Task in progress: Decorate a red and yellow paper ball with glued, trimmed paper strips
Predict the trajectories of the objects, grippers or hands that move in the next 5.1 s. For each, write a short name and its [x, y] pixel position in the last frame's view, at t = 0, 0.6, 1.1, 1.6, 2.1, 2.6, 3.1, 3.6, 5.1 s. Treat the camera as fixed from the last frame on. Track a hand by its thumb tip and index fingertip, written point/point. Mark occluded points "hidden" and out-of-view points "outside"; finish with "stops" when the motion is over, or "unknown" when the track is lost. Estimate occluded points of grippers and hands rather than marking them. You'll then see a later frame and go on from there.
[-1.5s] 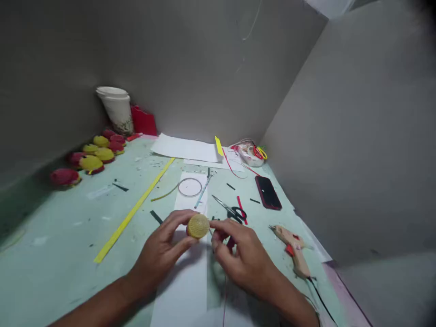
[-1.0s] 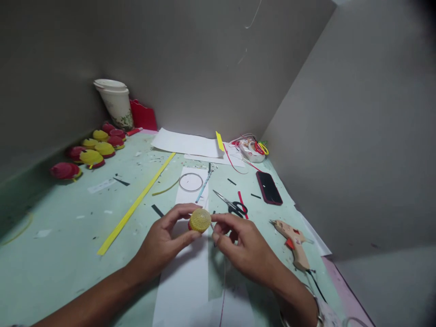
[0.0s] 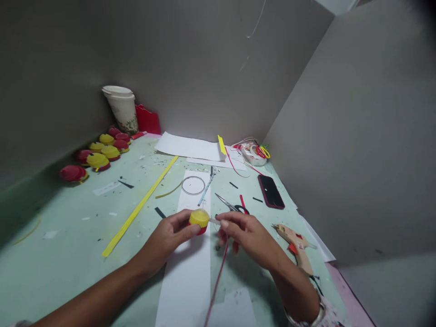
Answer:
red and yellow paper ball: [200, 221] [196, 206] [198, 213] [212, 223] [217, 230] stops
long white and red paper strip: [221, 268] [251, 223] [229, 207] [240, 219] [252, 227] [254, 227] [254, 226] [254, 225] [251, 225]
beige hot glue gun: [296, 243] [295, 240] [303, 232] [273, 242] [263, 245] [261, 246] [262, 245] [263, 244] [268, 242]
left hand: [203, 225]/[208, 218] [203, 206]/[203, 211] [202, 209]/[204, 210] [211, 222]/[216, 222] [215, 227]/[222, 230] [218, 227]/[226, 230] [217, 227]/[224, 230] [215, 226]/[222, 230] [214, 223]/[220, 226]
right hand: [221, 222]/[213, 220] [291, 248]/[301, 253] [300, 243]/[304, 249] [262, 262]/[256, 256] [253, 261]/[245, 255] [252, 263]/[244, 260] [252, 262]/[252, 271] [253, 260]/[254, 270] [257, 256]/[250, 254]

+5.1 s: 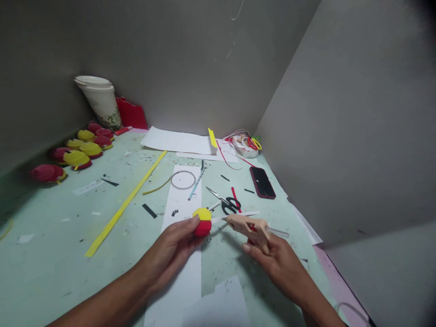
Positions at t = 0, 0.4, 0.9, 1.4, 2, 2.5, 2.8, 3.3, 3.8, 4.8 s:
red and yellow paper ball: [202, 222] [202, 221] [192, 208] [191, 208] [191, 212] stops
long white and red paper strip: [238, 215] [239, 215] [219, 202] [218, 201] [222, 203] [230, 204] [237, 204] [236, 205] [239, 206] [246, 209]
beige hot glue gun: [253, 231] [253, 231] [285, 225] [279, 234] stops
left hand: [201, 217]/[208, 218] [201, 217]/[206, 217] [188, 207]/[193, 204] [187, 209]/[191, 205] [189, 210]/[198, 209] [190, 211]/[200, 205] [191, 213]/[201, 205] [193, 213]/[202, 205] stops
right hand: [245, 245]/[238, 244] [245, 243]/[240, 244] [277, 233]/[282, 248] [257, 231]/[245, 237] [225, 201]/[218, 206] [222, 206]/[210, 210] [220, 210]/[210, 208] [220, 213]/[208, 211] [217, 215]/[206, 216] [214, 219]/[205, 214]

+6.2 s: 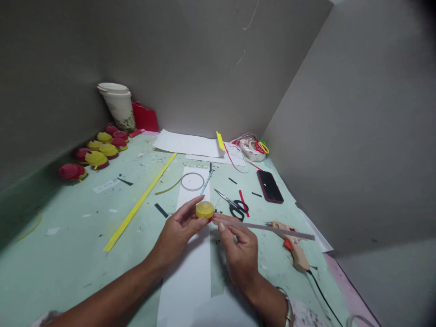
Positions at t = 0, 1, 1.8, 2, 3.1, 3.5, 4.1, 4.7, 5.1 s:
red and yellow paper ball: [205, 212] [205, 212] [207, 213] [208, 214] [207, 214] [207, 215] [204, 215] [211, 226] [212, 232]
long white and red paper strip: [264, 228] [260, 224] [260, 214] [260, 215] [254, 217] [262, 229] [198, 268] [218, 274] [227, 260]
left hand: [207, 216]/[204, 198] [209, 217]/[205, 202] [206, 213]/[205, 200] [206, 215]/[208, 204] [207, 218]/[211, 209] [207, 218]/[209, 208] [206, 220]/[205, 211] [211, 235]/[210, 221] [214, 241]/[214, 226]
right hand: [221, 226]/[211, 221] [221, 222]/[210, 220] [224, 218]/[215, 216] [225, 219]/[216, 216] [223, 221]/[213, 218] [222, 226]/[212, 218] [225, 235]/[211, 221] [226, 226]/[220, 215] [226, 235]/[218, 225]

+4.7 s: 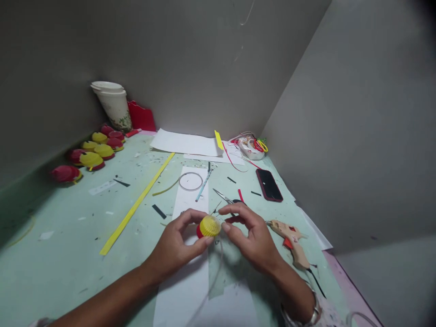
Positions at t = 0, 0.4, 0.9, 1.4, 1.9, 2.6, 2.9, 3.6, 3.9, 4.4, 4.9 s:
red and yellow paper ball: [209, 227] [211, 233] [213, 237] [214, 239] [214, 239] [207, 222] [203, 217] [195, 208] [194, 208] [197, 210] [199, 210]
long white and red paper strip: [217, 275] [226, 261] [239, 269] [239, 278] [240, 280] [236, 229] [237, 218] [242, 204] [247, 208] [250, 211] [252, 214]
left hand: [210, 236]/[208, 221] [213, 241]/[213, 226] [214, 247]/[215, 229] [214, 250]/[216, 233] [214, 250]/[217, 234] [213, 229]/[209, 219] [206, 221]/[205, 213] [198, 209]/[199, 204] [197, 207]/[199, 202] [200, 212]/[199, 206] [201, 214]/[201, 206]
right hand: [225, 226]/[219, 215] [225, 235]/[217, 226] [227, 239]/[221, 232] [230, 242]/[224, 237] [231, 242]/[225, 238] [236, 217]/[226, 216] [247, 214]/[240, 212] [232, 205]/[226, 205] [226, 214]/[218, 215] [226, 217]/[218, 218] [226, 219]/[216, 219]

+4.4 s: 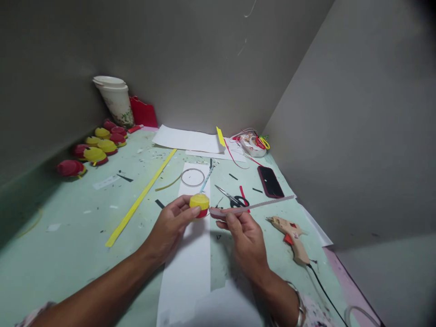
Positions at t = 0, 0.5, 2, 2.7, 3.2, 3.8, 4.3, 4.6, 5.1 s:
red and yellow paper ball: [200, 205] [202, 206] [204, 206] [204, 207] [204, 206] [203, 205] [207, 205] [209, 206] [209, 209]
long white and red paper strip: [252, 206] [254, 209] [258, 213] [262, 225] [263, 240] [257, 227] [258, 218] [261, 216] [262, 216]
left hand: [202, 207]/[201, 202] [204, 209]/[203, 201] [207, 211]/[204, 203] [207, 213]/[203, 203] [207, 213]/[203, 201] [206, 210]/[205, 199] [202, 204]/[205, 198] [204, 205]/[208, 197] [206, 210]/[216, 202]
right hand: [228, 212]/[220, 213] [228, 214]/[218, 214] [230, 215]/[220, 215] [225, 222]/[217, 216] [221, 228]/[213, 218] [221, 221]/[213, 213] [227, 215]/[219, 210] [231, 214]/[222, 208] [232, 215]/[222, 210]

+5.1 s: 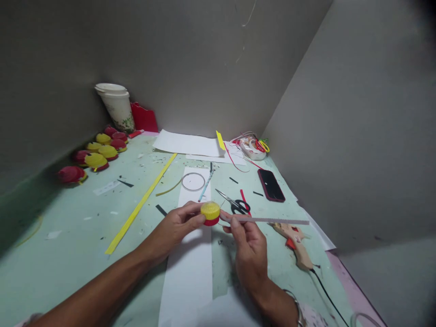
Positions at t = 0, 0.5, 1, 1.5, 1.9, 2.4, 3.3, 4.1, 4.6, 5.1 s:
red and yellow paper ball: [211, 213] [210, 215] [208, 214] [202, 212] [203, 211] [198, 207] [200, 208] [216, 223] stops
long white and red paper strip: [264, 221] [264, 218] [262, 216] [249, 212] [230, 211] [231, 206] [234, 206] [230, 222] stops
beige hot glue gun: [293, 239] [293, 239] [293, 239] [293, 239] [293, 239] [293, 239] [309, 227] [265, 240] stops
left hand: [208, 215]/[218, 207] [209, 216]/[219, 209] [207, 215]/[216, 208] [203, 210]/[209, 212] [202, 212]/[207, 214] [199, 206]/[201, 209] [198, 205]/[204, 209] [217, 221]/[222, 223] stops
right hand: [234, 219]/[224, 214] [234, 217]/[225, 216] [232, 215]/[222, 213] [227, 216]/[220, 215] [207, 230]/[208, 226] [246, 229]/[247, 252] [301, 243]/[306, 250] [253, 257]/[244, 244] [252, 256]/[241, 244] [253, 255]/[242, 248]

